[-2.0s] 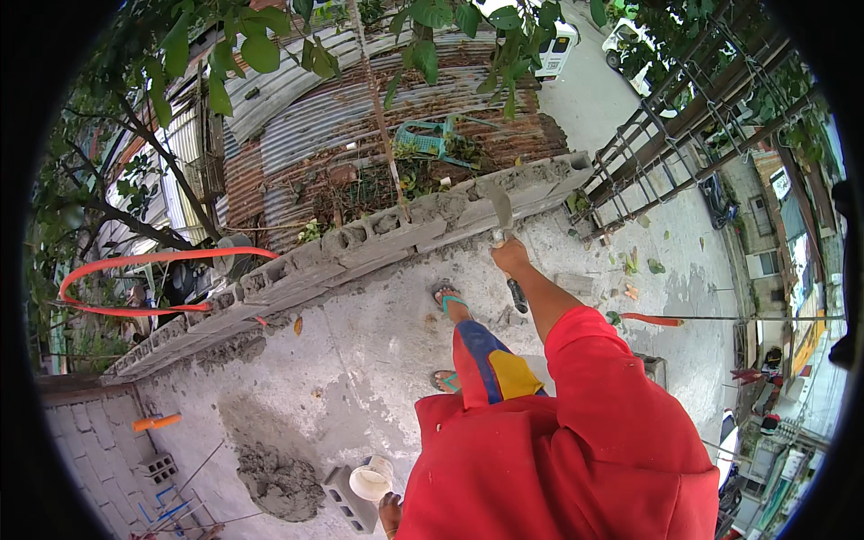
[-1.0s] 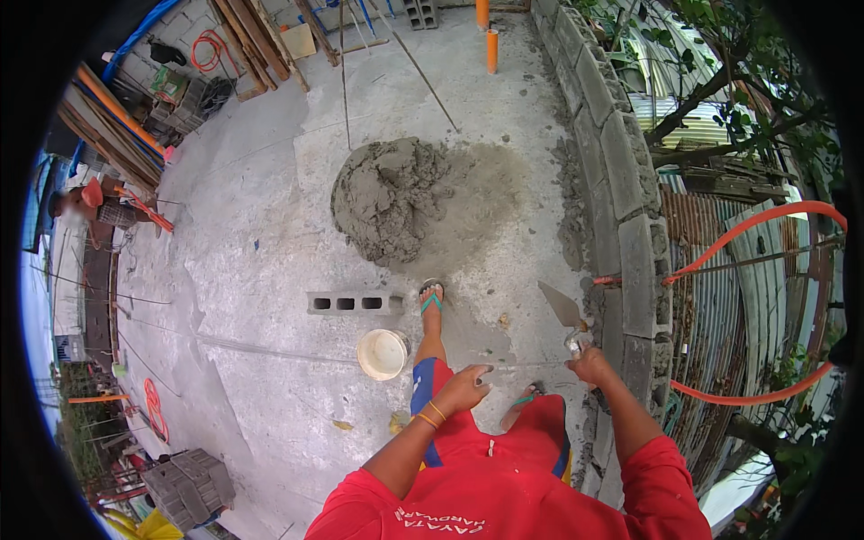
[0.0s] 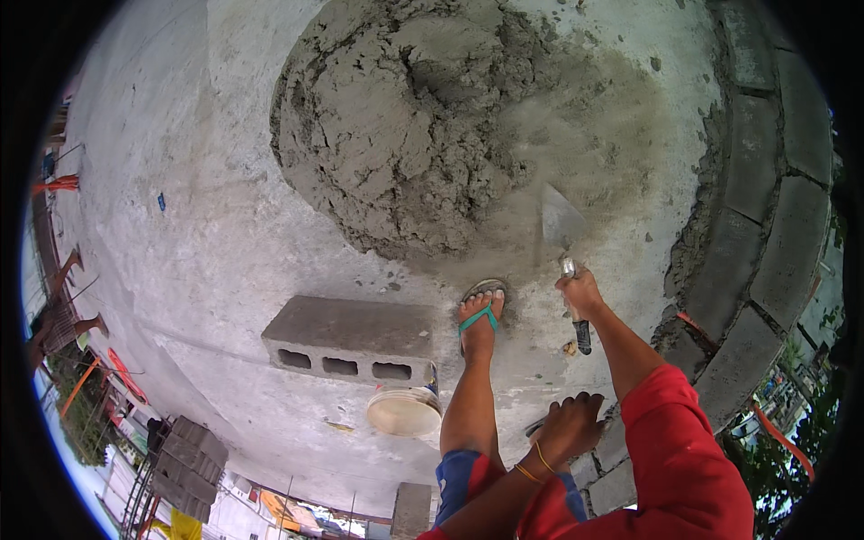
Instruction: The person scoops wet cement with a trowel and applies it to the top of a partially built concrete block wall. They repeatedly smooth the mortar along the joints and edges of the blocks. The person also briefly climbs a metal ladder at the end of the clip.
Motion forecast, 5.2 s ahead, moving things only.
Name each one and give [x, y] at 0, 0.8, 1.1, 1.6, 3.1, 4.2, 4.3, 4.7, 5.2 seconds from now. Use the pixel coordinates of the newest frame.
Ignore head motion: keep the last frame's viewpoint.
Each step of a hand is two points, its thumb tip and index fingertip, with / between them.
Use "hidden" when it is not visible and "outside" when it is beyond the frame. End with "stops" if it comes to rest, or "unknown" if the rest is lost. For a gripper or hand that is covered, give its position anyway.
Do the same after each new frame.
steel masonry trowel: [566, 254] [484, 186] [555, 253] [497, 209] outside outside outside outside outside
left hand: [599, 423]/[592, 405] [598, 421]/[591, 404] [607, 418]/[600, 400] [583, 414]/[577, 392] [622, 521]/[622, 517] outside outside [568, 537]/[567, 529] outside/[565, 531]
right hand: [553, 273]/[554, 263] [489, 210]/[502, 210] [551, 262]/[549, 274] [479, 224]/[496, 214] outside outside outside outside outside

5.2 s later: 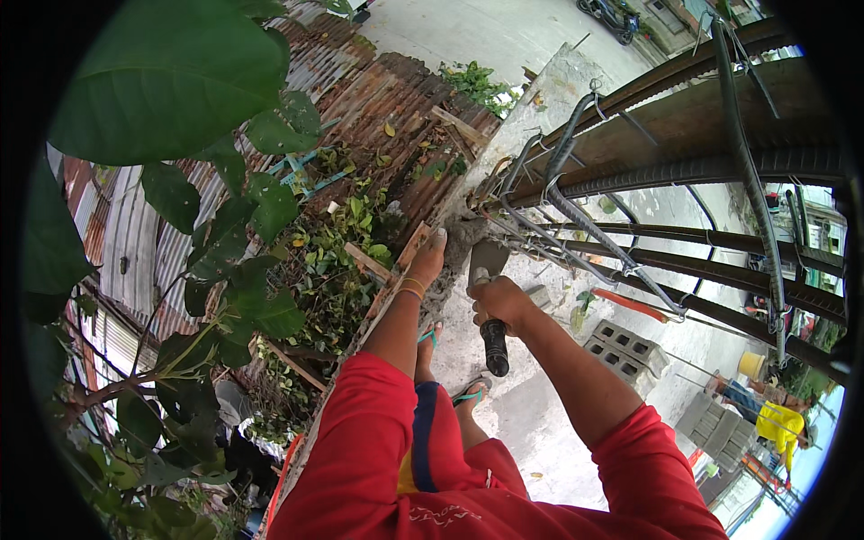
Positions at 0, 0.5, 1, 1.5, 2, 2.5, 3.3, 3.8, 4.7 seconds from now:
steel masonry trowel: [486, 288] [482, 302] [502, 281] [478, 336] [446, 390] [412, 423] [413, 412] [379, 455] [408, 504]
left hand: [444, 230]/[436, 227] [431, 221]/[429, 222] [449, 221]/[447, 218] [371, 316]/[375, 312] [376, 460]/[375, 457] outside/[409, 538] outside outside outside
right hand: [468, 316]/[469, 303] [492, 340]/[497, 313] [493, 317]/[505, 292] [476, 373]/[484, 354] [450, 410]/[456, 393] [419, 436]/[422, 416] [420, 430]/[420, 409] [389, 464]/[383, 449] [421, 507]/[419, 499]

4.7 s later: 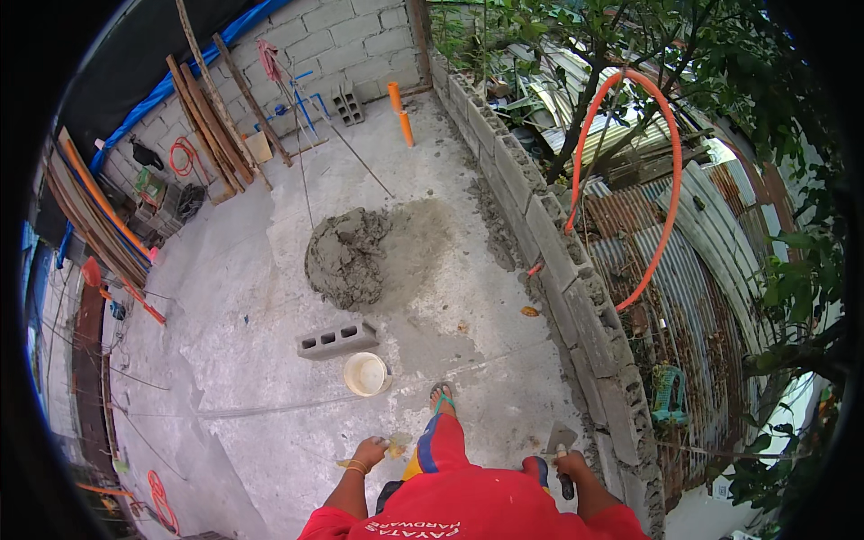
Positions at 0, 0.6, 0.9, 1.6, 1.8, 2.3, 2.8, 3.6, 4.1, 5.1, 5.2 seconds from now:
steel masonry trowel: [562, 452] [347, 264] [347, 264] [347, 264] hidden hidden hidden hidden hidden hidden hidden
left hand: [388, 439]/[384, 438] [350, 415]/[352, 417] [366, 389]/[364, 395] [357, 236]/[357, 243] [358, 194]/[358, 203] [365, 125]/[367, 131] [349, 108]/[347, 112] outside stops
right hand: [550, 461]/[559, 465] [404, 339]/[410, 342] [537, 302]/[537, 308] [468, 133]/[470, 136] [484, 135]/[485, 138] [456, 85]/[465, 93] [425, 65]/[430, 69] [429, 54]/[431, 54] stops

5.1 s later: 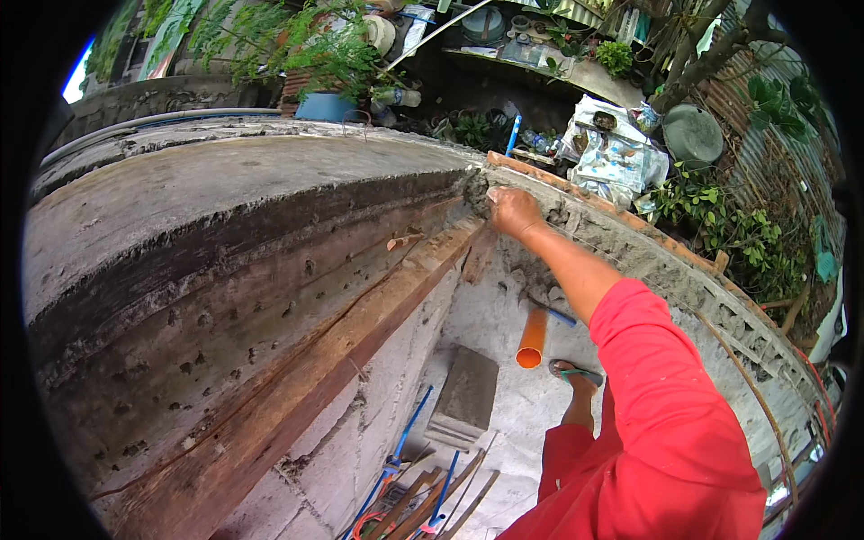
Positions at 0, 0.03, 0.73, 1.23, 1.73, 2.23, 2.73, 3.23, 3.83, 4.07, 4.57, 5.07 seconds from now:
left hand: [188, 530]/outside [189, 531]/outside [192, 531]/outside [190, 528]/outside [196, 531]/outside [195, 536]/outside [190, 533]/outside [187, 528]/outside [178, 518]/outside [166, 500]/[129, 514] unknown
right hand: [496, 202]/[492, 197] [496, 201]/[493, 196] [509, 234]/[508, 236] [491, 239]/[487, 238] [461, 236]/[459, 234] [459, 238]/[461, 236] [460, 239]/[461, 239] [466, 252]/[466, 252] [612, 381]/[616, 348] [632, 440]/[638, 426] [618, 503]/[610, 503] [627, 497]/[626, 494]

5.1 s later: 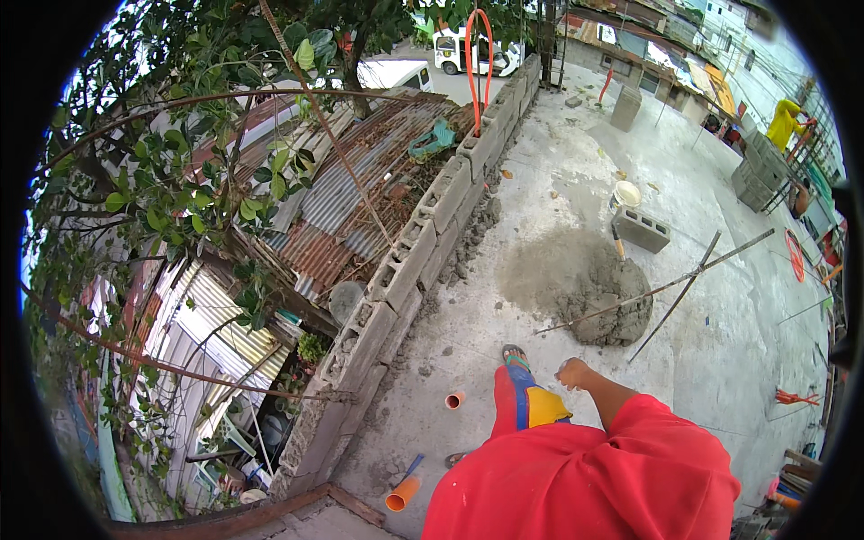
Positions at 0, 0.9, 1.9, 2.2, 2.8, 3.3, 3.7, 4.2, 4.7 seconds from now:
left hand: outside [433, 328]/[431, 332] [509, 140]/[504, 142] [514, 125]/[510, 127] [542, 72]/[539, 75] [561, 81]/[559, 84] [558, 55]/[556, 57] [567, 30]/[564, 32] [557, 16]/[551, 15]
right hand: [563, 383]/[564, 383] [617, 279]/[615, 283] [626, 208]/[622, 210] [641, 142]/[639, 144] [623, 124]/[621, 126] [633, 76]/[632, 76] [609, 61]/[609, 62] [602, 54]/[602, 56] [599, 50]/[599, 51]

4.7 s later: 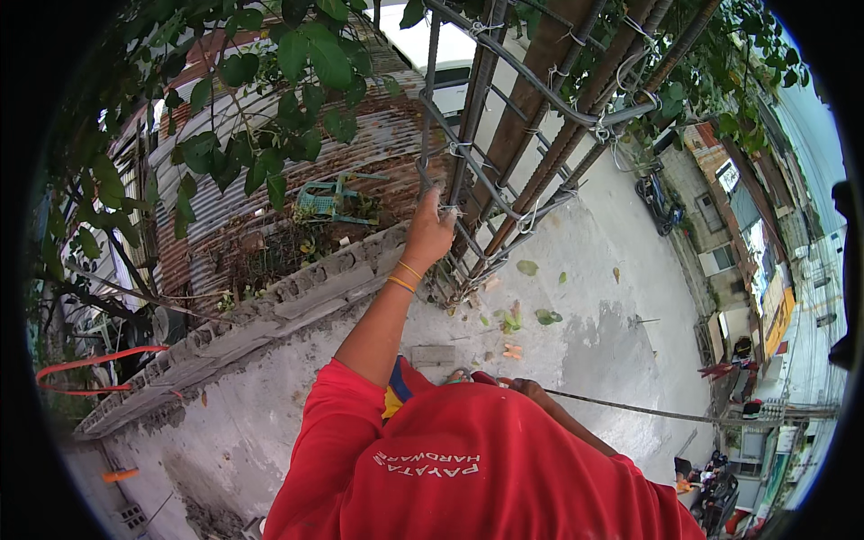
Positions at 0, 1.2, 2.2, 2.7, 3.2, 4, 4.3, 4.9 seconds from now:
thin tie wire: hidden hidden [465, 298] [460, 297] [459, 295] [453, 294] [447, 299] [513, 317]
left hand: [454, 212]/[439, 187] [449, 177]/[439, 168] unknown
right hand: [510, 395]/[512, 392] [484, 325]/[486, 328] [464, 305]/[463, 307] [460, 299]/[458, 302] [459, 295]/[456, 296] [456, 291]/[450, 294] [447, 299]/[441, 303] [533, 316]/[527, 317]

